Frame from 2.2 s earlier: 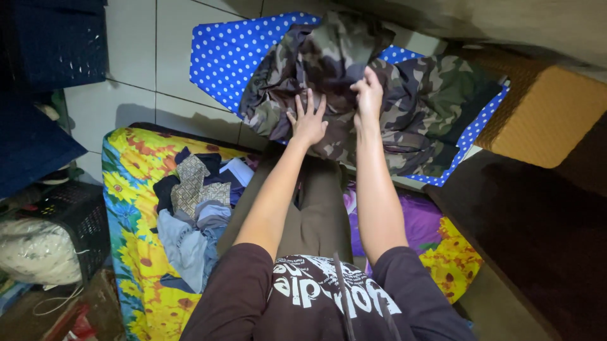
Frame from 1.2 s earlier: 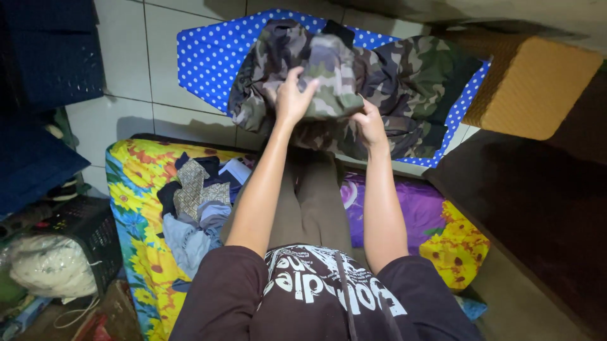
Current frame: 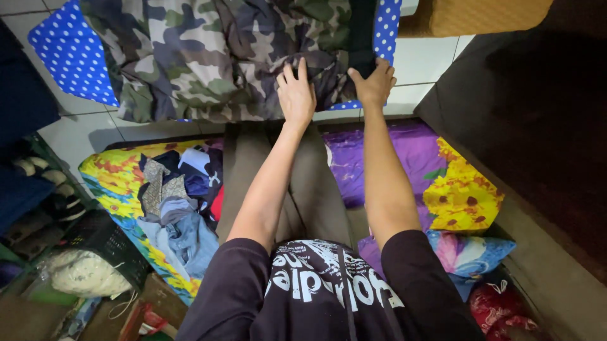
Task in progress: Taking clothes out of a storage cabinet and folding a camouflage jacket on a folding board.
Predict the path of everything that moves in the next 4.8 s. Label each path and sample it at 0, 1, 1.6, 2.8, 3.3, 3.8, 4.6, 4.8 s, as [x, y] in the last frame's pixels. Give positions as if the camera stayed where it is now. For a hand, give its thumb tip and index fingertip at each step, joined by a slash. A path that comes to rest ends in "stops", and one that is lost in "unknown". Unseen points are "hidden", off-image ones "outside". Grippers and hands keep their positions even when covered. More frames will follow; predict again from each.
camouflage jacket: [237, 55] [262, 62] [248, 65] [250, 57] [260, 67] [266, 70] stops
left hand: [312, 87]/[302, 58] [319, 86]/[311, 64] [214, 104]/[197, 98] [265, 127]/[257, 104] [243, 79]/[231, 62] [266, 91]/[244, 74] [316, 103]/[312, 79] [281, 102]/[276, 89]
right hand: [351, 72]/[381, 57] [383, 84]/[410, 61] [226, 59]/[216, 40] [336, 96]/[351, 78] [350, 77]/[371, 56] [369, 93]/[384, 83] [345, 99]/[351, 79] [335, 91]/[338, 76]

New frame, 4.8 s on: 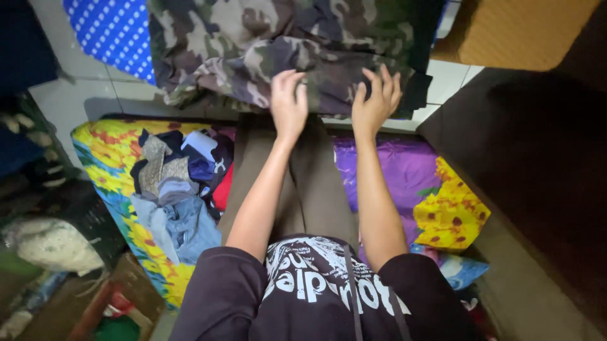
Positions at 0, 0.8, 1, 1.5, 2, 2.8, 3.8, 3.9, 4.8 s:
camouflage jacket: [294, 52] [291, 48] [279, 44] [275, 45] [287, 36] [291, 30] [286, 37] [287, 38] [268, 28]
left hand: [305, 87]/[303, 73] [203, 75]/[209, 83] [214, 76]/[206, 80] [231, 69]/[222, 59] outside outside [217, 22]/[222, 22] [219, 20]/[227, 21] [213, 19]/[223, 18]
right hand: [361, 86]/[367, 71] [248, 39]/[252, 30] [240, 54]/[244, 44] [267, 54]/[264, 45] outside [387, 10]/outside outside outside outside

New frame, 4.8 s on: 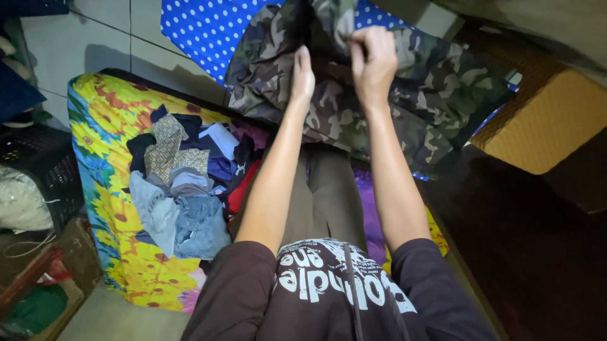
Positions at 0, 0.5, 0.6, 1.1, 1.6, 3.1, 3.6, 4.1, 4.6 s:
camouflage jacket: [360, 85] [360, 94] [360, 93] [362, 92] [365, 87] [362, 89] [354, 86] [354, 81] [357, 100]
left hand: [301, 48]/[302, 44] [309, 41]/[297, 40] [310, 43]/[296, 41] [310, 34]/[294, 42] [298, 29]/[297, 31] [298, 38]/[291, 41] [281, 42]/[278, 19] [295, 60]/[290, 51] [324, 97]/[322, 88]
right hand: [353, 41]/[357, 39] [345, 52]/[339, 32] [340, 57]/[329, 29] [370, 32]/[369, 25] [366, 67]/[363, 62] [403, 34]/[409, 18] [352, 47]/[353, 14] [346, 68]/[348, 47] [370, 124]/[393, 105]

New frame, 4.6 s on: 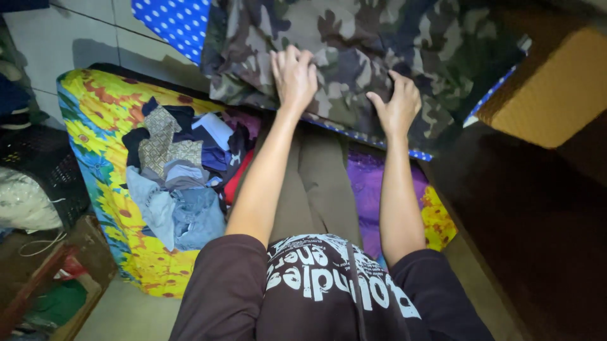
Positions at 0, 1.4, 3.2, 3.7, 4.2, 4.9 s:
camouflage jacket: [351, 66] [373, 52] [362, 38] [363, 24] [366, 35] [350, 40]
left hand: [314, 67]/[311, 56] [235, 61]/[227, 66] [357, 17]/[355, 1] unknown
right hand: [368, 93]/[391, 69] [269, 55]/[258, 41] [408, 52]/[415, 33] [470, 11]/outside [483, 33]/[509, 11] [434, 103]/[442, 99]

